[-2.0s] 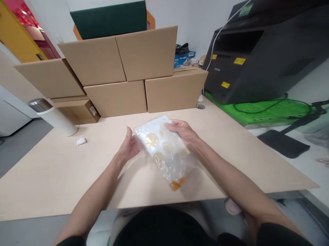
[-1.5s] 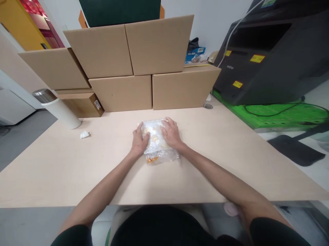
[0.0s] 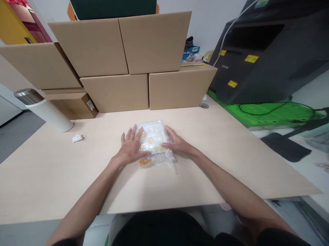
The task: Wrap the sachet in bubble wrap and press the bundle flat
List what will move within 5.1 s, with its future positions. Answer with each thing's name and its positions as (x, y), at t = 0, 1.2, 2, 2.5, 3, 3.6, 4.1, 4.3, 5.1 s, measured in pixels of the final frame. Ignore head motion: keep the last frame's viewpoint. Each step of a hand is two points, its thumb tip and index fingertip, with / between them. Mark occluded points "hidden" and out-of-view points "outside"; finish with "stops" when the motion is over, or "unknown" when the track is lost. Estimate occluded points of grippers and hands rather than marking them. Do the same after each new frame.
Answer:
clear bubble wrap sheet: (156, 143) (153, 138) (153, 141) (144, 139) (141, 140) (142, 141) (141, 142) (139, 142) (150, 137)
white and yellow sachet: (154, 138) (136, 137) (133, 142) (131, 144) (133, 144) (115, 146) (105, 149) (103, 150) (132, 141)
left hand: (151, 153)/(144, 128) (122, 150)/(104, 139) (120, 159)/(122, 156) (88, 167)/(81, 159) (122, 149)/(118, 154) (102, 150)/(99, 154) (94, 154)/(88, 155) (93, 152)/(87, 155) (138, 135)/(136, 143)
right hand: (161, 144)/(162, 126) (175, 134)/(174, 126) (176, 130)/(184, 119) (170, 139)/(174, 128) (171, 140)/(174, 130) (172, 139)/(174, 131) (172, 140)/(175, 132) (172, 137)/(174, 129) (139, 136)/(131, 139)

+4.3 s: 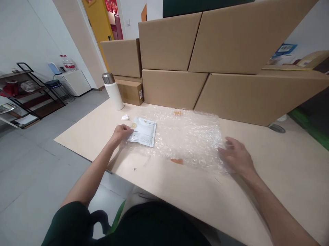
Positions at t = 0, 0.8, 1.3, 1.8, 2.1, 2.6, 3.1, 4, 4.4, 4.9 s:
clear bubble wrap sheet: (176, 137) (191, 137) (189, 138) (205, 138) (206, 134) (204, 132) (214, 174) (196, 150) stops
white and yellow sachet: (142, 132) (172, 133) (171, 136) (201, 139) (202, 137) (201, 135) (208, 165) (194, 144) stops
left hand: (135, 130)/(130, 131) (179, 130)/(173, 137) (164, 134)/(162, 129) (200, 139)/(200, 131) (214, 157)/(216, 145) (212, 159)/(214, 149) (190, 119)/(202, 133) (186, 133)/(182, 122) (184, 155)/(184, 125) (183, 157)/(184, 126)
right hand: (216, 146)/(222, 139) (181, 131)/(171, 131) (177, 133)/(172, 137) unknown

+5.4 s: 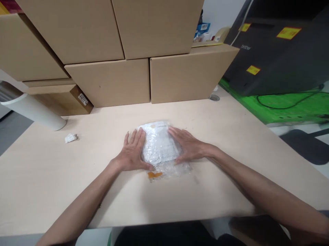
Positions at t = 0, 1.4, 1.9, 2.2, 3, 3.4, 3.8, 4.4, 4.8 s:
clear bubble wrap sheet: (162, 150) (160, 148) (157, 151) (158, 155) (165, 166) (162, 154) (165, 148) (162, 143) (164, 146)
white and yellow sachet: (159, 144) (158, 139) (155, 142) (156, 148) (163, 157) (140, 151) (141, 148) (152, 147) (153, 147)
left hand: (154, 169)/(145, 131) (152, 158)/(142, 127) (134, 129)/(133, 139) (133, 127)/(135, 135) (170, 172)/(164, 138) (142, 174)/(141, 155) (140, 177)/(138, 155) (94, 175)/(90, 164) (139, 156)/(136, 162)
right hand: (174, 163)/(167, 129) (168, 155)/(168, 127) (167, 133)/(171, 128) (172, 137)/(169, 130) (163, 146)/(165, 141) (171, 137)/(172, 134) (180, 129)/(183, 127) (192, 129)/(195, 127) (191, 131)/(197, 131)

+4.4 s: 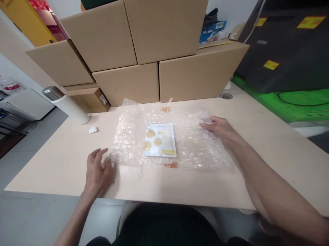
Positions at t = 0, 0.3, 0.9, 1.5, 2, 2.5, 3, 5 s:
clear bubble wrap sheet: (169, 137) (170, 139) (171, 139) (167, 140) (165, 135) (175, 131) (173, 130) (168, 138)
white and yellow sachet: (160, 140) (161, 140) (135, 139) (132, 140) (140, 139) (160, 134) (156, 132) (165, 131)
left hand: (111, 157)/(108, 149) (148, 145)/(145, 151) (124, 142)/(120, 145) (122, 144)/(117, 142) (129, 129)/(134, 135) (165, 142)/(168, 141) (145, 129)/(141, 125) (155, 127)/(150, 119)
right hand: (197, 124)/(202, 122) (197, 126)/(204, 127) (199, 127)/(206, 128) (137, 148)/(134, 142) (143, 134)/(136, 137) (170, 136)/(168, 133) (164, 132)/(162, 138) (172, 125)/(172, 117)

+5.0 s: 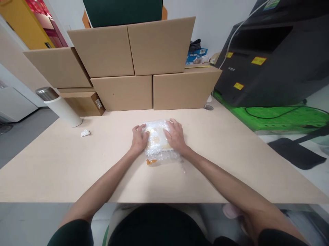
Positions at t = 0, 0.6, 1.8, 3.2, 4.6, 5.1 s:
clear bubble wrap sheet: (160, 143) (160, 144) (160, 142) (160, 142) (159, 126) (163, 138)
white and yellow sachet: (158, 137) (159, 140) (159, 139) (159, 137) (144, 123) (148, 134)
left hand: (149, 132)/(144, 125) (154, 154)/(147, 127) (150, 153)/(148, 126) (152, 153)/(150, 131) (131, 127)/(130, 128) (134, 144)/(132, 136)
right hand: (164, 130)/(164, 124) (163, 156)/(162, 130) (165, 152)/(165, 126) unknown

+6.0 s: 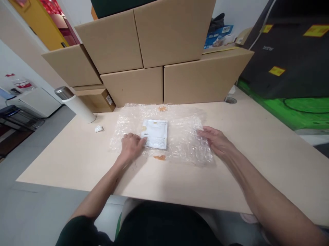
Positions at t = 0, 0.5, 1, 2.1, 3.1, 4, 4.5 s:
clear bubble wrap sheet: (162, 134) (168, 135) (170, 136) (166, 131) (176, 124) (188, 159) (173, 141)
white and yellow sachet: (155, 134) (148, 136) hidden (148, 136) (175, 126) (185, 155) (171, 136)
left hand: (144, 138)/(141, 141) (137, 138)/(134, 144) unknown
right hand: (196, 132)/(198, 130) (199, 135)/(202, 134) (205, 129)/(208, 126) (154, 139)/(155, 139) (185, 127)/(181, 130) (185, 133)/(184, 129) (176, 121)/(180, 120)

